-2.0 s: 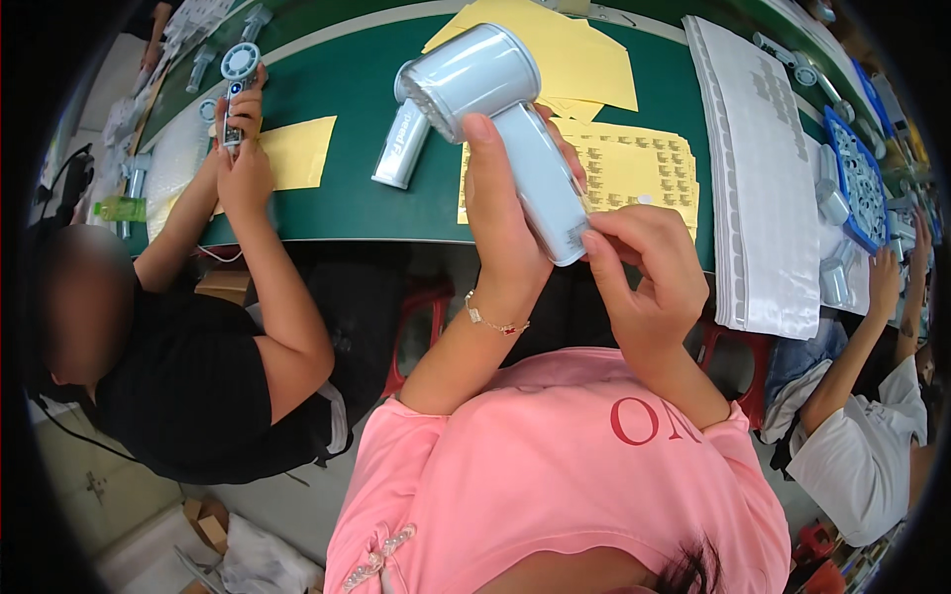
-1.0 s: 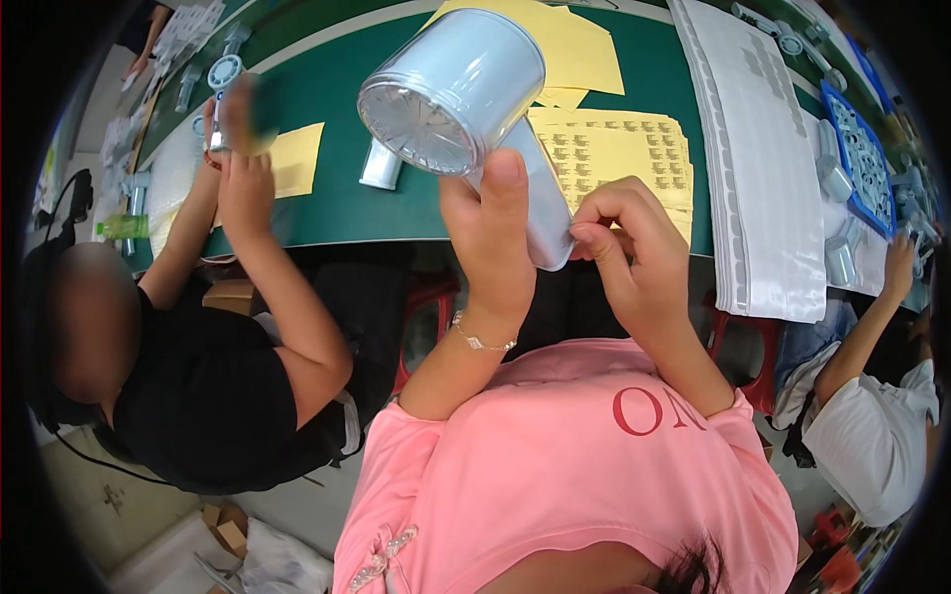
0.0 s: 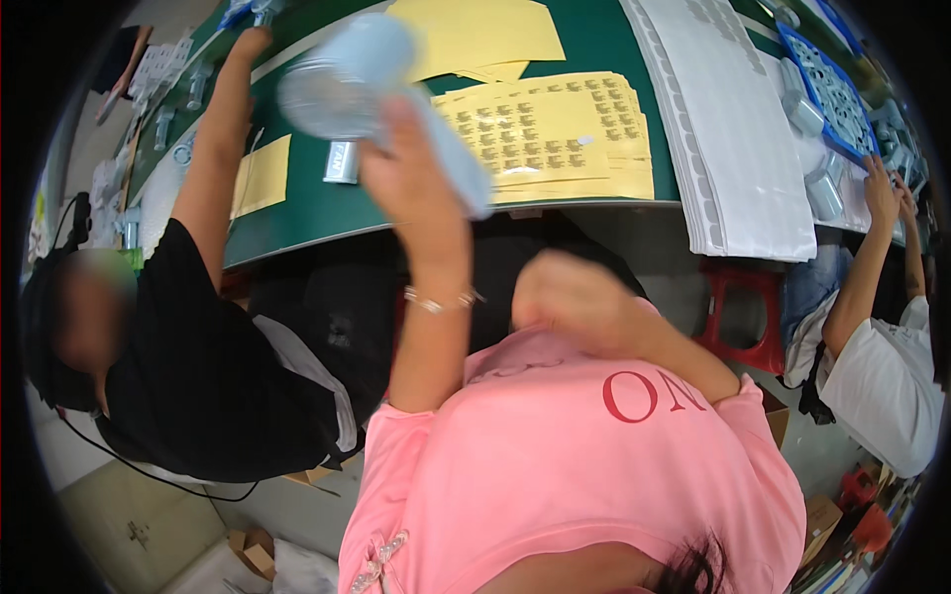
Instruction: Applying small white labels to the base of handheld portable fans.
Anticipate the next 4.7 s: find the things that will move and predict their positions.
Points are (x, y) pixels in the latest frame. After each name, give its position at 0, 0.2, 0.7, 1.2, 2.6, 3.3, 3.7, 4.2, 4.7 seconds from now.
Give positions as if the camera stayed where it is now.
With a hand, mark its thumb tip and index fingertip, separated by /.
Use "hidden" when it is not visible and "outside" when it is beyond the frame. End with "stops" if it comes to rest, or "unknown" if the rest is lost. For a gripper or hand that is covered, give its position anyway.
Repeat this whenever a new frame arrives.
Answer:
light blue handheld fan: (394, 111) (335, 130) (436, 165) (434, 125) (545, 110) (531, 109) (527, 105) (517, 111) (514, 114)
small white tab: (585, 140) (585, 140) (585, 140) (585, 140) (580, 148) (617, 168) (549, 193) (540, 204) (534, 208)
left hand: (353, 103)/(394, 89) (280, 133)/(354, 100) (391, 148)/(453, 139) (400, 107)/(463, 107) (574, 106)/(537, 124) (549, 86)/(545, 117) (481, 60)/(569, 105) (474, 66)/(566, 109) unknown
right hand: (537, 293)/(538, 289) (598, 259)/(597, 247) (645, 208)/(645, 204) (604, 266)/(603, 263) (591, 152)/(598, 145) (626, 178)/(631, 173) (569, 195)/(572, 189) (559, 206)/(566, 198) (553, 208)/(561, 199)

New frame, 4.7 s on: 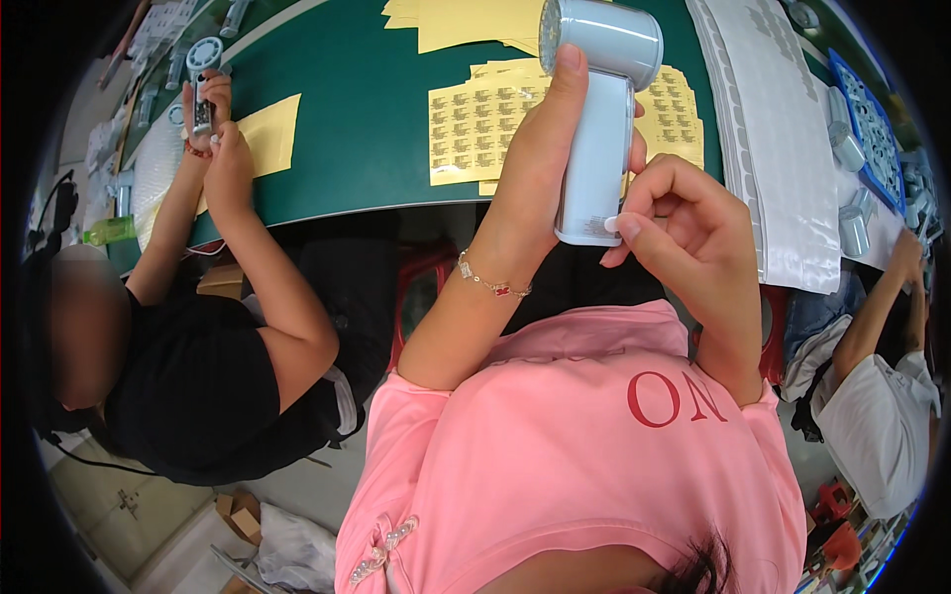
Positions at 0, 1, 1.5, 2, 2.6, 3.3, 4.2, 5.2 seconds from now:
light blue handheld fan: (599, 110) (593, 115) (578, 126) (471, 70) (386, 57) stops
light blue handheld fan: hidden hidden hidden outside outside (580, 110) (621, 107) (593, 96)
small white tab: (612, 224) (605, 221) (683, 184) hidden hidden hidden hidden (618, 197)
small printed label: (594, 227) (590, 226) (568, 246) hidden hidden hidden hidden hidden
right hand: (621, 220)/(629, 211) (611, 219)/(627, 213) (690, 191)/(688, 192) (693, 117)/(727, 65) outside (594, 239)/(570, 217) (642, 162)/(654, 163) (627, 200)/(633, 197)

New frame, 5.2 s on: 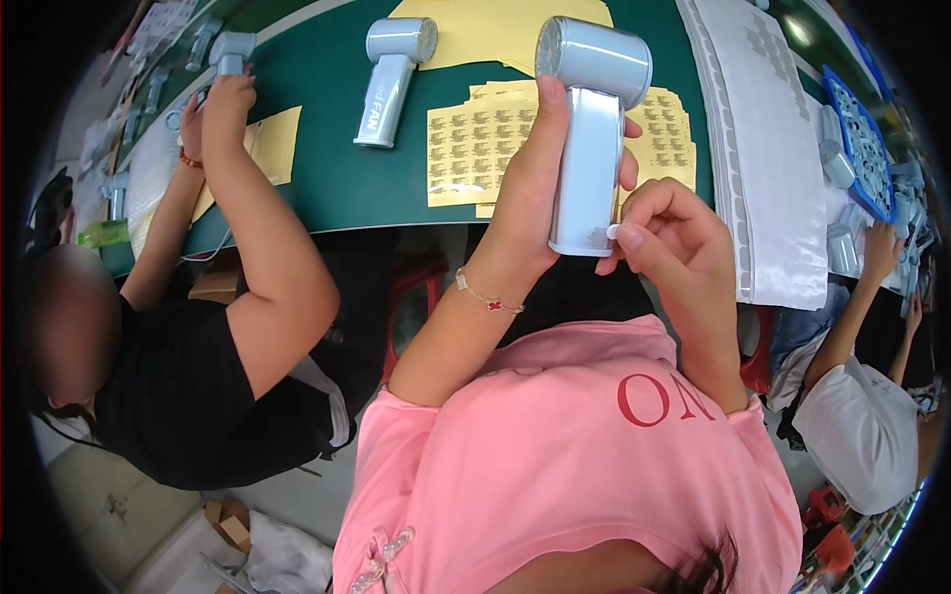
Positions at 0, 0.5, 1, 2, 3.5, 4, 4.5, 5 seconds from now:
light blue handheld fan: (591, 126) (589, 132) (592, 136) (581, 141) (565, 123) (560, 119) (446, 135) (457, 125)
small white tab: (614, 232) (603, 239) (602, 240) (592, 243) (640, 181) (624, 172) (607, 163) (607, 163)
small printed label: (597, 236) (588, 244) (586, 245) (580, 250) hidden hidden hidden hidden
left hand: (527, 73)/(630, 123) (527, 77)/(630, 134) (527, 81)/(629, 132) (517, 86)/(617, 130) (588, 120)/(554, 142) (579, 112)/(558, 145) (385, 118)/(480, 126) (399, 107)/(490, 117)
right hand: (620, 229)/(626, 225) (613, 235)/(621, 230) (612, 237)/(621, 232) (599, 246)/(617, 244) (647, 183)/(652, 179) (614, 161)/(628, 148) (735, 59)/(736, 65) (751, 49)/(745, 32)

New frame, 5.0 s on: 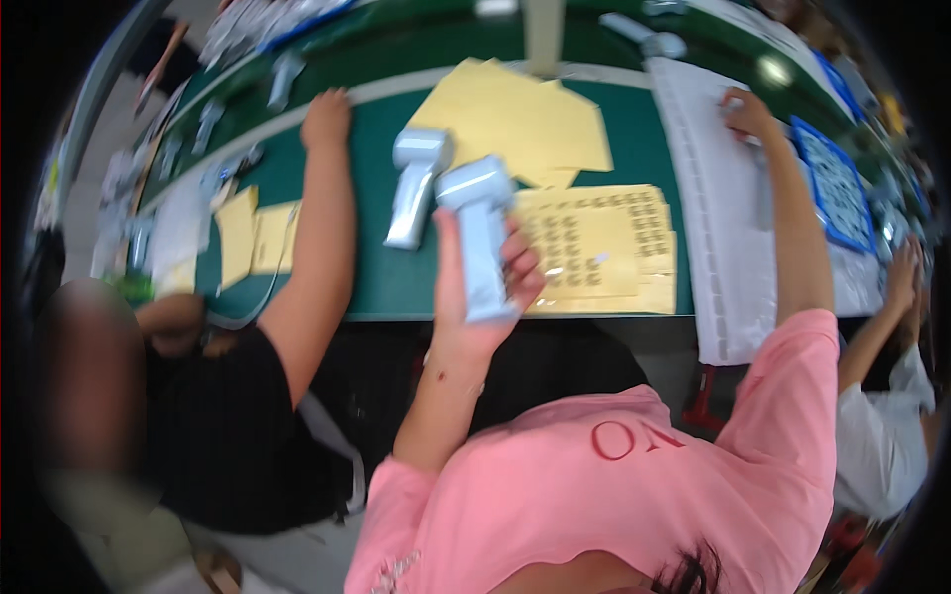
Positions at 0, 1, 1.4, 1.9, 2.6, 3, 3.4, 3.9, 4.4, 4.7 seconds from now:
light blue handheld fan: (480, 230) (507, 215) (506, 216) (560, 262) (556, 270) stops
left hand: (431, 210)/(506, 224) (487, 205)/(486, 206) (483, 179)/(539, 194) (530, 218)/(581, 240) (521, 223)/(573, 246) (528, 228)/(578, 246) (523, 228)/(574, 249) (524, 231)/(575, 251) (536, 235)/(581, 253) (531, 235)/(576, 254)
right hand: (729, 120)/(722, 104) (725, 122)/(729, 116) (736, 217)/(738, 218) (599, 350)/(612, 337) (593, 354)/(606, 343) (591, 355)/(605, 345) (591, 356)/(604, 342) (589, 350)/(607, 343) (594, 344)/(608, 338) (593, 339)/(610, 335)

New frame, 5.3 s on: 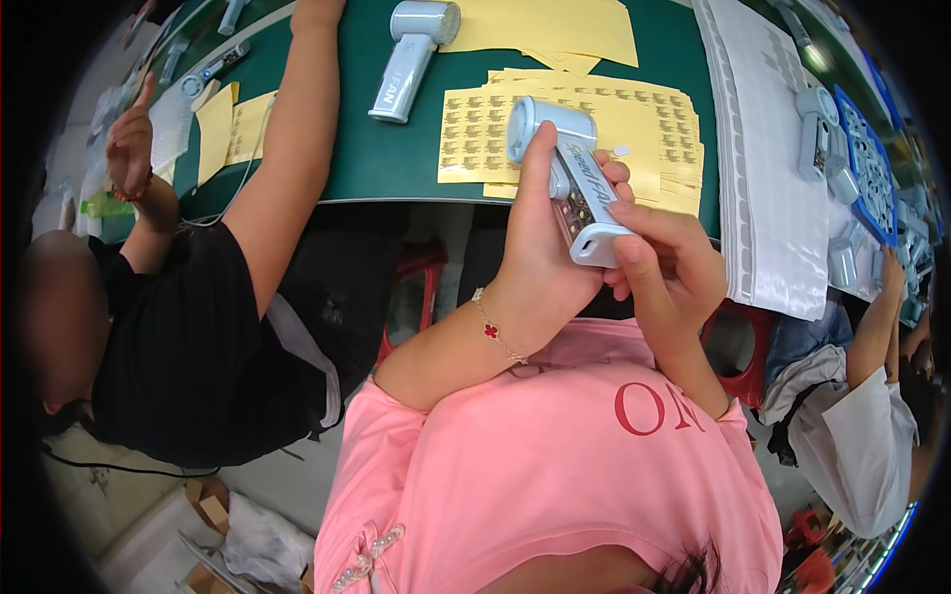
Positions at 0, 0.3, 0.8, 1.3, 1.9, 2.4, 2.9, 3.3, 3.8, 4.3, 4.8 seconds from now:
light blue handheld fan: (571, 180) (566, 179) (470, 82) (456, 85) stops
light blue handheld fan: hidden hidden hidden (771, 3) outside (585, 59) (625, 90) (622, 89) (626, 95) (601, 89) (605, 105)
small white tab: (621, 150) (621, 150) (621, 150) (621, 150) (621, 150) hidden hidden hidden hidden (639, 224) (613, 219)
small printed label: hidden hidden hidden hidden hidden hidden hidden hidden hidden (619, 228) (596, 222)
left hand: (537, 123)/(597, 157) (533, 128)/(593, 161) (500, 80)/(488, 83) (473, 117)/(421, 81) (520, 126)/(501, 79) (527, 106)/(596, 105) (638, 142)/(579, 131) (639, 140)/(577, 134) (645, 141)/(579, 134) (569, 46)/(626, 120) (570, 52)/(637, 119)
right hand: (600, 239)/(618, 210) (567, 241)/(611, 208) (588, 255)/(590, 99) (785, 27)/(790, 32) outside/(788, 9) (636, 201)/(637, 170) (626, 180)/(635, 177) (627, 176)/(638, 173) (624, 184)/(634, 183) (644, 222)/(652, 211) (618, 217)/(625, 210)

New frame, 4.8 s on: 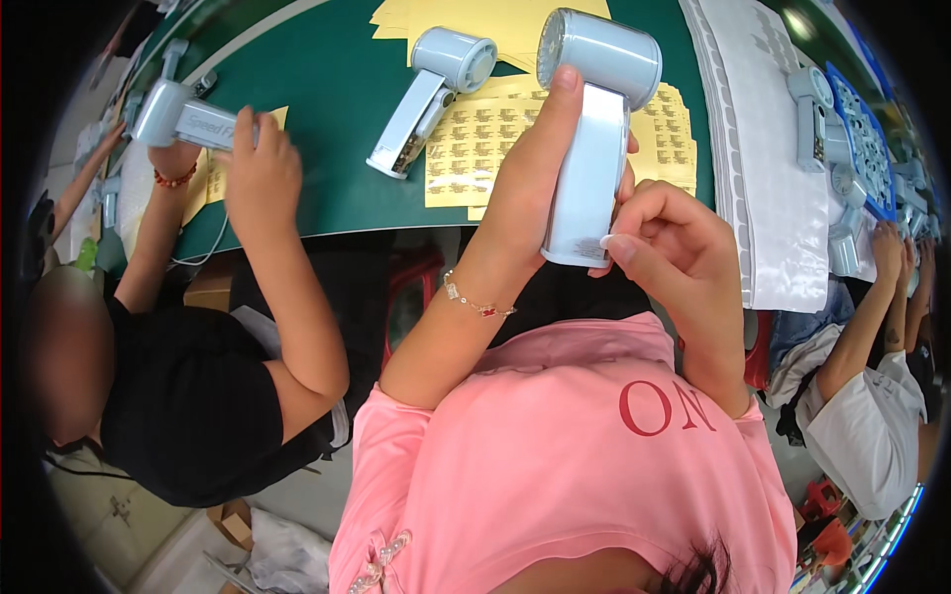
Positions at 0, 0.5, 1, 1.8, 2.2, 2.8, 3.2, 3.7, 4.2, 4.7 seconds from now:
light blue handheld fan: (594, 129) (595, 135) (575, 137) (558, 135) (348, 39) (372, 75) stops
light blue handheld fan: (811, 116) (811, 116) (811, 116) (811, 116) (811, 116) (783, 103) (523, 113) (588, 138) (602, 148) (600, 148)
small white tab: (608, 242) (606, 245) (612, 276) (620, 244) (644, 202) (668, 157) (679, 135) hidden hidden hidden
small printed label: (590, 248) (590, 251) (564, 238) (561, 256) hidden hidden hidden hidden hidden hidden
left hand: (552, 62)/(630, 128) (555, 71)/(632, 146) (526, 77)/(615, 120) (493, 74)/(591, 116) (391, 52)/(335, 75) (495, 83)/(479, 64) (542, 106)/(546, 107) (611, 141)/(573, 146) (623, 152)/(575, 153) (624, 154)/(572, 155)
right hand: (613, 243)/(620, 233) (610, 243)/(617, 234) (606, 277)/(602, 255) (575, 322)/(585, 214) unknown

